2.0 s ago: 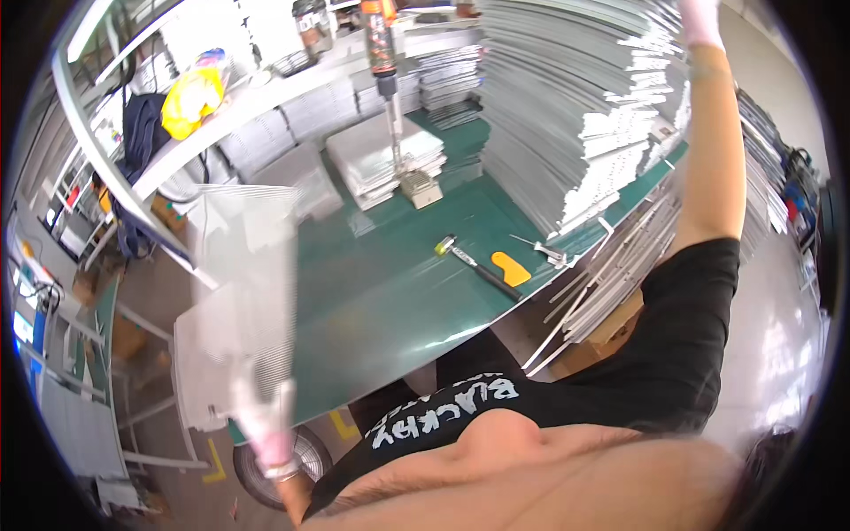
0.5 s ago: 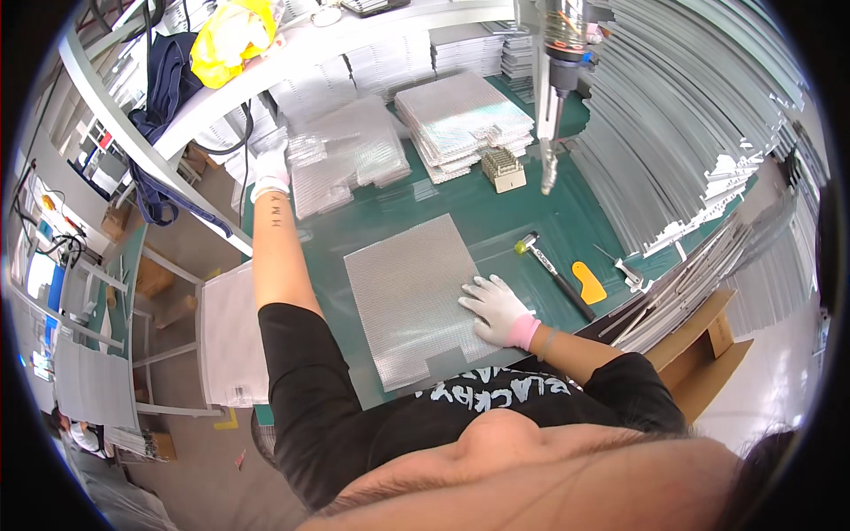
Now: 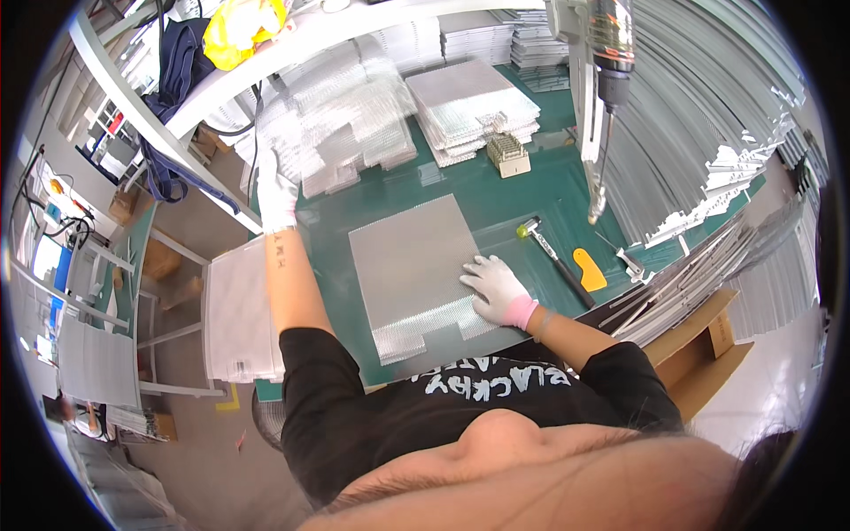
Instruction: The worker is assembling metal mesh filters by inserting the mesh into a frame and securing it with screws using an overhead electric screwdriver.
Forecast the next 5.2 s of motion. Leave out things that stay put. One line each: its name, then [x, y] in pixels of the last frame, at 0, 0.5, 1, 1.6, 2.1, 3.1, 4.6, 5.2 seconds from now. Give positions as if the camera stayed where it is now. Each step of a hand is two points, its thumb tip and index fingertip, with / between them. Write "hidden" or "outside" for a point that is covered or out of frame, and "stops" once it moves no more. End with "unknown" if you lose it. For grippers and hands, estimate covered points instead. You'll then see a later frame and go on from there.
notched metal mesh sheet: [332, 113] [420, 273] [348, 274] [391, 292] [409, 296] [401, 280] [414, 264] [414, 264]
left hand: [267, 157]/[270, 142] [382, 338]/[356, 318] [375, 342]/[358, 325] [384, 345]/[368, 322] [380, 347]/[359, 321] [382, 334]/[360, 314] [415, 346]/[392, 312] [417, 343]/[402, 315]
right hand: [477, 299]/[464, 278] [485, 288]/[501, 244] [449, 255]/[448, 209] [370, 322]/[363, 276] [483, 298]/[496, 252] [466, 292]/[467, 258] [447, 129]/[473, 117] [453, 137]/[476, 122]

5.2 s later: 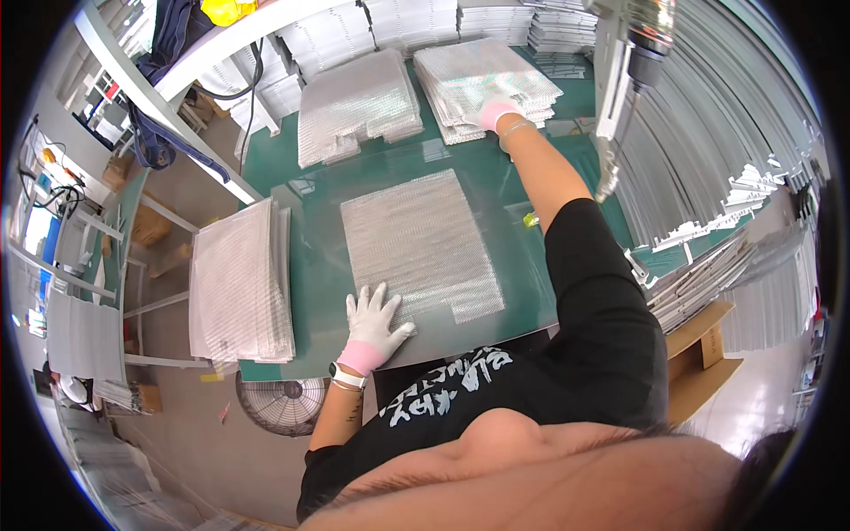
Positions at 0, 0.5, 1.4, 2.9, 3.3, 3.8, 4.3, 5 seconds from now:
shiny notched metal mesh sheet: [483, 73] [472, 66] [408, 252] [426, 281] [425, 283] [427, 293] [428, 292] [451, 305]
gray-beige filter latch: hidden hidden [515, 132] [520, 137] [463, 384] [454, 370] [451, 375] [501, 369]
left hand: [411, 329]/[397, 297] [415, 308]/[407, 274] [394, 306]/[357, 274] [431, 383]/[428, 375] [420, 358]/[431, 358] [443, 367]/[449, 365] [442, 369]/[449, 369] [493, 348]/[499, 311]
right hand: [466, 115]/[491, 102] [522, 105]/[539, 90] [479, 280]/[490, 236] [531, 169]/[535, 151] [476, 372]/[468, 361] [462, 368]/[456, 368] [478, 348]/[475, 360] [511, 350]/[496, 351]

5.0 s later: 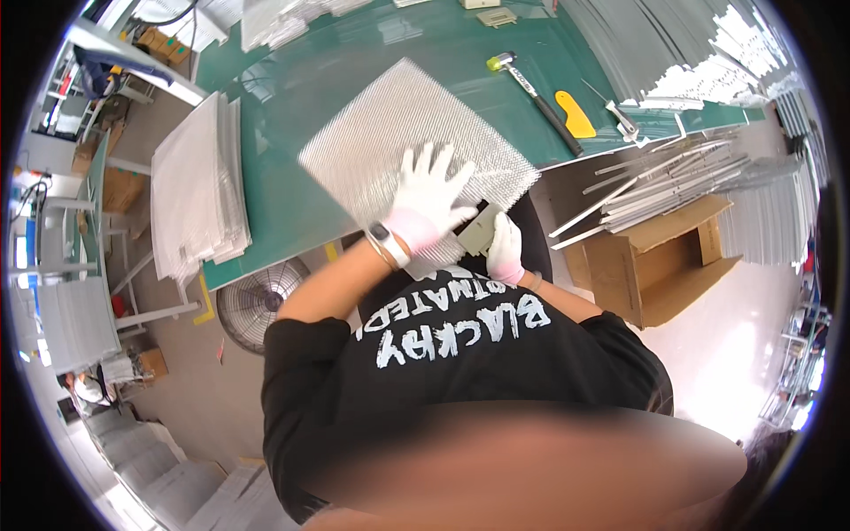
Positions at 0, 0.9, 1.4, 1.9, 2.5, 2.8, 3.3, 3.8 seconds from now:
shiny notched metal mesh sheet: [414, 159] [421, 122] [416, 124] [416, 124] [416, 124] [423, 134] [416, 119] [410, 123]
gray-beige filter latch: [479, 230] [442, 194] [430, 193] [430, 193] [430, 193] [414, 207] [425, 194] [404, 193]
bendable aluminum frame strip: hidden [623, 188] [575, 194] [504, 292] [514, 230] [515, 224] [509, 220] [503, 222]
left hand: [468, 206]/[470, 162] [447, 176]/[459, 146] [509, 242]/[511, 213] [194, 287]/[226, 255] [467, 249]/[472, 229] [463, 246]/[471, 226] [425, 212]/[430, 177] [481, 226]/[484, 210]
right hand: [490, 211]/[473, 213] [543, 195]/[552, 194] [515, 219]/[510, 222] [746, 200]/[736, 202] [504, 111]/[502, 115] [503, 147]/[491, 146] [493, 145]/[481, 143] [486, 147]/[474, 140]

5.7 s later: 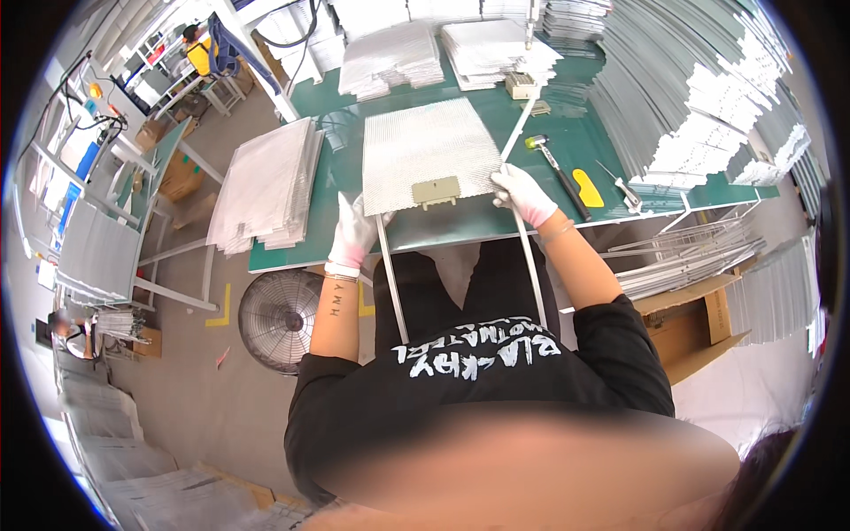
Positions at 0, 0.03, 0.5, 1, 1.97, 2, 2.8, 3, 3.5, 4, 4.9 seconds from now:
shiny notched metal mesh sheet: [428, 151] [432, 150] [435, 102] [393, 10] [404, 28] [403, 31] [412, 63] [432, 120] [431, 131] [438, 155] [447, 165]
gray-beige filter latch: [436, 191] [441, 190] [457, 186] [413, 115] [429, 127] [429, 129] [436, 156] [446, 190] [444, 185] [447, 204] [452, 169]
bendable aluminum frame strip: [525, 242] [527, 242] [540, 230] [530, 171] [523, 145] [522, 145] [528, 131] [533, 130] [525, 146] [529, 147] [529, 130]
left hand: [381, 206]/[377, 186] [381, 205]/[378, 185] [367, 211]/[335, 171] [299, 139]/[288, 126] [346, 136]/[336, 111] [345, 135]/[336, 107] [359, 150]/[348, 132] [376, 180]/[370, 163] [336, 125]/[331, 123] [355, 158]/[353, 137] [348, 141]/[349, 139]
right hand: [490, 175]/[493, 177] [494, 174]/[495, 176] [532, 169]/[525, 168] [515, 94]/[517, 88] [517, 106]/[510, 83] [517, 104]/[507, 80] [509, 123]/[510, 105] [512, 157]/[509, 141] [519, 97]/[517, 90] [517, 132]/[510, 114] [543, 110]/[619, 71]

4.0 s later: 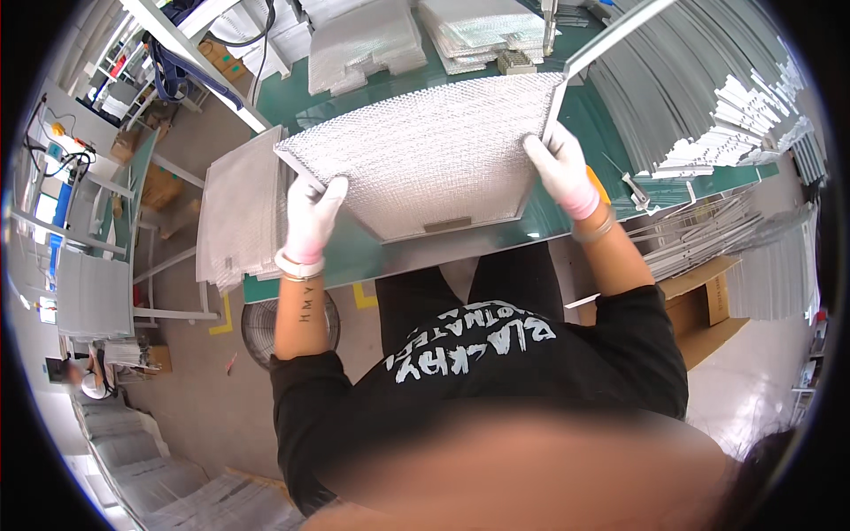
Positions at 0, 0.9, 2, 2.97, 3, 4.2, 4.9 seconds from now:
shiny notched metal mesh sheet: [432, 159] [448, 176] [425, 175] [427, 170] [427, 170] [433, 185] [431, 175]
gray-beige filter latch: [448, 224] [457, 206] [445, 218] [443, 221] [443, 222] [455, 216] [376, 180]
bendable aluminum frame strip: [539, 162] [548, 168] [540, 175] [545, 165] [545, 167] [541, 174] [465, 204]
black-handled mallet with yellow-green tip: [571, 189] [571, 189] [571, 189] [571, 189] [571, 189] [571, 189] [559, 165]
left hand: [340, 184]/[335, 158] [331, 186]/[332, 181] [353, 150]/[273, 148] [329, 147]/[290, 136] [331, 148]/[293, 139] [353, 163]/[314, 151] [502, 134]/[530, 122]
right hand: [524, 143]/[515, 119] [561, 132]/[651, 87] [493, 122]/[424, 109] [480, 116]/[419, 101] [479, 117]/[420, 102] [404, 129]/[404, 114] [572, 187]/[571, 171]

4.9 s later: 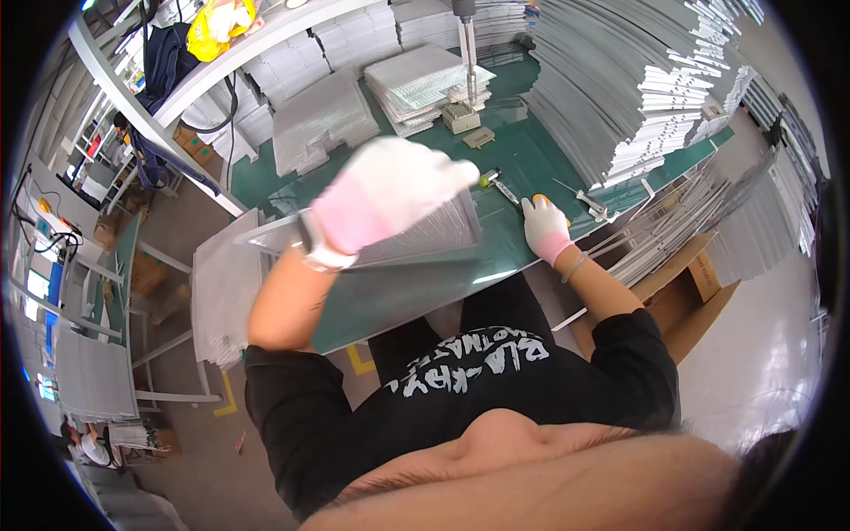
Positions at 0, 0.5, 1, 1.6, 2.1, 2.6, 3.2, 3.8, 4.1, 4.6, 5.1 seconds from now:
shiny notched metal mesh sheet: [392, 236] [368, 217] [375, 213] [371, 219] [371, 211] [371, 207] [369, 203] [370, 202] [368, 201] [357, 218] [462, 220]
gray-beige filter latch: [346, 249] [305, 238] [308, 233] [307, 237] [309, 224] [311, 216] [316, 206] [319, 207] [319, 208] [316, 204] hidden
bendable aluminum frame strip: [425, 256] [427, 251] [427, 251] [371, 259] [372, 254] [372, 248] [373, 239] [372, 239] [373, 241] [372, 239] [464, 232]
black-handled mallet with yellow-green tip: [515, 200] [608, 128] [566, 162] [528, 213] stops
electric screwdriver with gray screw feeder: [464, 11] [464, 11] [464, 11] [464, 11] [460, 47] [446, 52] [453, 87] [484, 36] [466, 52] [444, 84] [438, 90]
left hand: [446, 189]/[467, 172] [461, 189]/[440, 179] [460, 184]/[441, 173] [478, 178]/[460, 182] [476, 159]/[460, 164] [477, 164]/[471, 164] [472, 169]/[467, 162] [474, 170]/[472, 154] [478, 170]/[472, 163] [474, 174]/[467, 171] [473, 173]/[463, 164]
right hand: [532, 217]/[529, 203] [621, 189]/[614, 131] [590, 202]/[577, 160] [500, 55]/[508, 15] outside outside [457, 1]/[409, 6] outside outside [419, 10]/[377, 9] [381, 28]/[347, 41]

